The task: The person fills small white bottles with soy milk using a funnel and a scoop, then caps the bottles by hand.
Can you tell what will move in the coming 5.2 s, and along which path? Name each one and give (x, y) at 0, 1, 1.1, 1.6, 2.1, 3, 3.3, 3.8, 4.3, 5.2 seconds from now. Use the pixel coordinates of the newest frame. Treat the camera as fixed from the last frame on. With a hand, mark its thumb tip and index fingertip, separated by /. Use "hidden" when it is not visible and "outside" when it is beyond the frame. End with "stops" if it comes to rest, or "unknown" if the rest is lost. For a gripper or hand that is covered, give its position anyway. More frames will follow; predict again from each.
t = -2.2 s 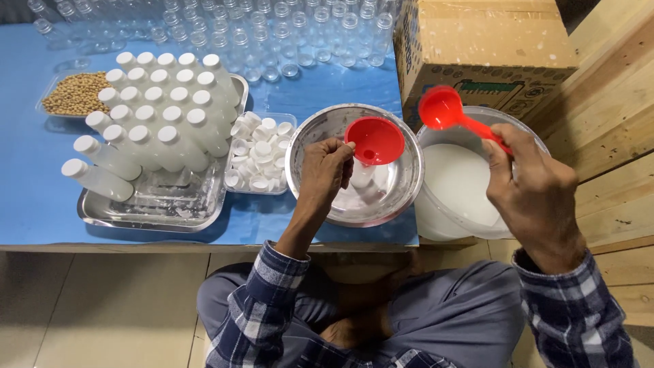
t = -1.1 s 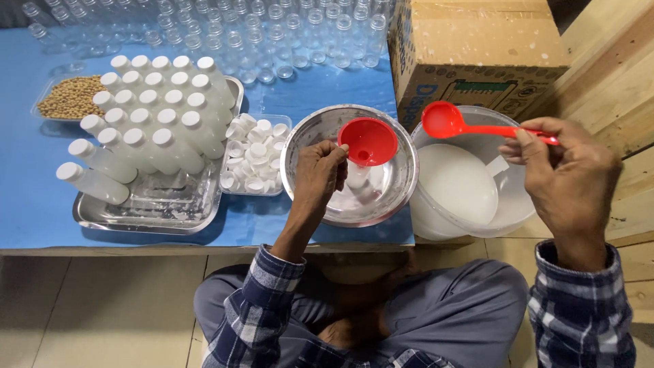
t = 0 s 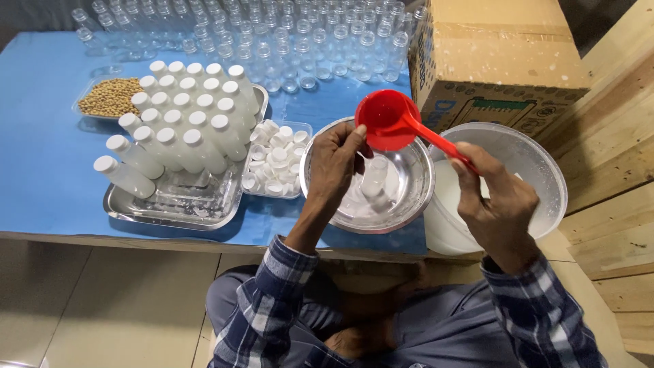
red funnel: (386, 123) (357, 147) (353, 149) stops
red long-handled scoop: (411, 125) (379, 149) (378, 151) (355, 145) stops
white bottle cap: hidden hidden hidden hidden hidden (303, 124) (356, 132) (382, 151) (375, 157) (367, 156)
left hand: (364, 127)/(368, 146) (342, 144)/(341, 148) (324, 148)/(324, 150) (290, 164)/(282, 149) (252, 154)/(241, 134) (309, 130)/(297, 111) (359, 141)/(356, 125) (390, 169)/(377, 155) (380, 173)/(375, 165) (376, 175)/(375, 164)
right hand: (458, 161)/(460, 149) (415, 146)/(419, 136) (416, 150)/(418, 140) (339, 143)/(337, 124) (277, 139)/(260, 135) (303, 133)/(294, 114) (351, 146)/(356, 125) (386, 160)/(374, 143) (372, 165)/(360, 153) (378, 167)/(361, 155)

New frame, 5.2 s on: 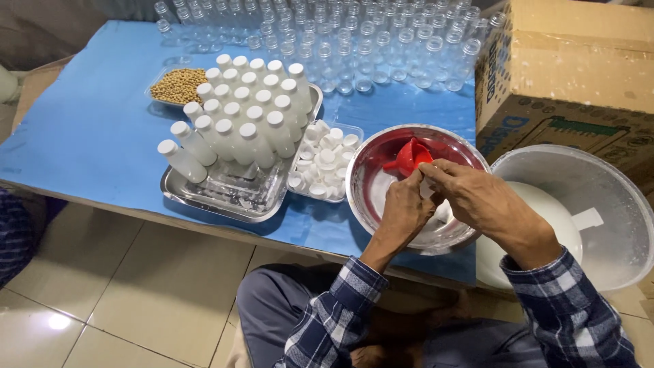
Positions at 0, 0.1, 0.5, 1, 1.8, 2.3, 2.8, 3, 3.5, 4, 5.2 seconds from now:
small bottle of soy milk: (429, 191) (429, 191) (433, 191) (432, 191) (436, 187) (428, 187) (272, 157) (275, 164) (280, 159) stops
white bottle cap: (427, 174) (427, 175) (433, 180) (432, 179) (437, 176) (428, 169) hidden hidden hidden (272, 139) (273, 140)
left hand: (433, 196)/(433, 183) (430, 198)/(430, 183) (432, 202)/(434, 182) (431, 203)/(433, 184) (436, 194)/(435, 185) (423, 199)/(433, 154) (285, 169)/(256, 159) (282, 171)/(271, 172) (278, 182)/(283, 170) (281, 182)/(282, 168) (283, 182)/(287, 175)
right hand: (438, 188)/(421, 172) (440, 188)/(422, 171) (444, 189)/(426, 167) (439, 191)/(429, 171) (437, 191)/(430, 168) (433, 184)/(423, 153) (268, 155)/(269, 132) (267, 154)/(271, 137) (269, 156)/(282, 138) (268, 158)/(282, 143) (279, 158)/(288, 146)

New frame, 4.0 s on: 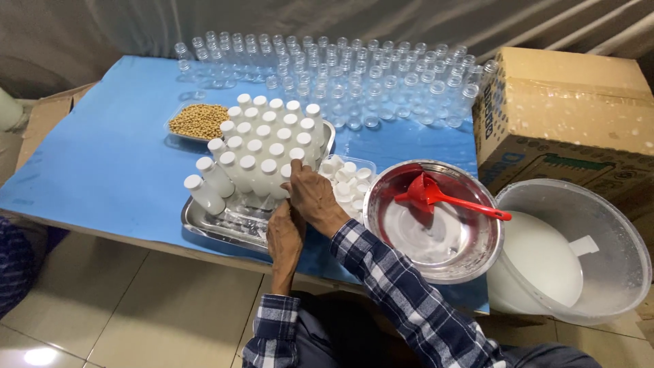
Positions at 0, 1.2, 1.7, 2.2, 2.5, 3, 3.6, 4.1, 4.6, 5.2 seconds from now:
clear plastic bottle: hidden hidden hidden hidden hidden hidden (434, 100) (435, 98) (436, 105) (438, 125)
clear plastic bottle: hidden hidden hidden hidden hidden hidden hidden (428, 77) (428, 80) (426, 95)
clear plastic bottle: hidden hidden hidden hidden hidden hidden (472, 85) (471, 86) (464, 101) (457, 130)
clear plastic bottle: hidden hidden hidden hidden hidden hidden (456, 94) (455, 93) (452, 99) (451, 111)
left hand: (293, 210)/(294, 197) (296, 210)/(299, 204) (277, 202)/(275, 204) (407, 154)/(386, 131) (432, 128)/(424, 96) (435, 108)/(438, 67) (436, 91)/(440, 68) (441, 107)/(438, 72) (444, 107)/(439, 86) (449, 124)/(437, 108)
right hand: (282, 187)/(296, 174) (293, 188)/(302, 177) (342, 178)/(341, 172) (453, 122)/(458, 108) (465, 115)/(470, 93) (456, 103)/(463, 76) (447, 102)/(453, 77) (448, 98)/(456, 80) (448, 94)/(456, 80) (449, 104)/(452, 90)

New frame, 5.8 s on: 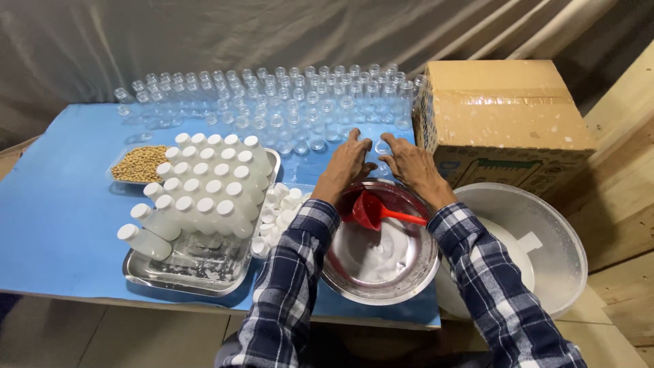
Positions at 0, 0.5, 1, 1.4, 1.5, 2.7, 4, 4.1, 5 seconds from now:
red funnel: (366, 211) (366, 211) (366, 211) (366, 211) (366, 211) (365, 211) (357, 203) (357, 204) (354, 197)
red long-handled scoop: (391, 214) (391, 214) (391, 214) (391, 214) (391, 214) (391, 214) (391, 214) (387, 215) (412, 191)
clear plastic bottle: (366, 158) (368, 158) (367, 157) (366, 162) (366, 162) (408, 213) (388, 251) stops
left hand: (373, 170)/(367, 153) (376, 164)/(375, 145) (377, 163)/(378, 146) (372, 151)/(365, 135) (366, 148)/(362, 134) (356, 198)/(351, 189) (353, 211)/(351, 217) (352, 211)/(350, 219) (344, 208)/(347, 219)
right hand: (384, 157)/(382, 139) (385, 154)/(387, 136) (384, 153)/(384, 135) (387, 155)/(389, 132) (386, 156)/(388, 132) (397, 197)/(407, 160) (393, 238)/(403, 197) (411, 218)/(416, 196) (432, 229)/(434, 229)

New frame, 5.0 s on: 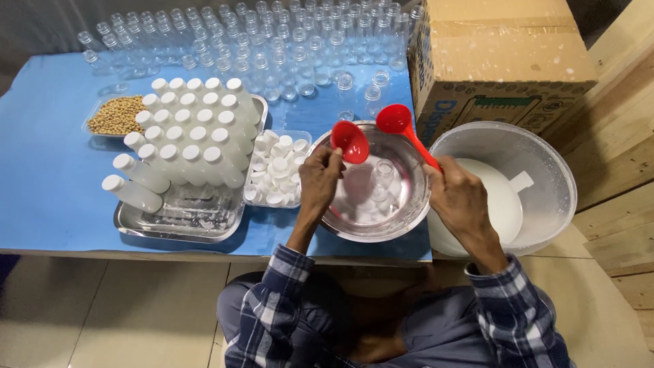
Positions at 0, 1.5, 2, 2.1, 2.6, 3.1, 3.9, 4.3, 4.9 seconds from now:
red funnel: (349, 142) (380, 153) (377, 153) (377, 155) (378, 155) (378, 155) (387, 153) (389, 155) (392, 157)
red long-handled scoop: (409, 133) (466, 208) (460, 189) (453, 198) (450, 197) (462, 191) (501, 158) (447, 138) (415, 162)
left hand: (339, 150)/(342, 163) (365, 161)/(366, 177) (365, 161)/(366, 176) (365, 161)/(365, 176) (365, 161)/(365, 171) (366, 162)/(366, 174) (373, 164)/(373, 180) stops
right hand: (429, 168)/(431, 169) (474, 204)/(484, 210) (477, 192)/(477, 195) (467, 195)/(469, 200) (467, 194)/(465, 196) (478, 186)/(476, 192) (553, 150)/(544, 161) (503, 142)/(496, 146) (457, 201)/(455, 188)

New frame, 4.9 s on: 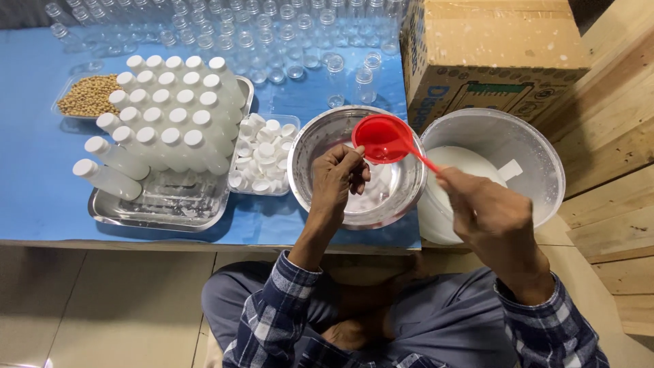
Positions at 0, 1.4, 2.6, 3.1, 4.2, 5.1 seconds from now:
red long-handled scoop: (405, 144) (449, 162) (469, 121) (404, 146) (450, 170) (469, 121)
right hand: (446, 183)/(444, 170) (468, 168)/(464, 165) (536, 125)/(523, 128) (468, 192)/(431, 177) (465, 171)/(462, 170) (538, 119)/(524, 128)

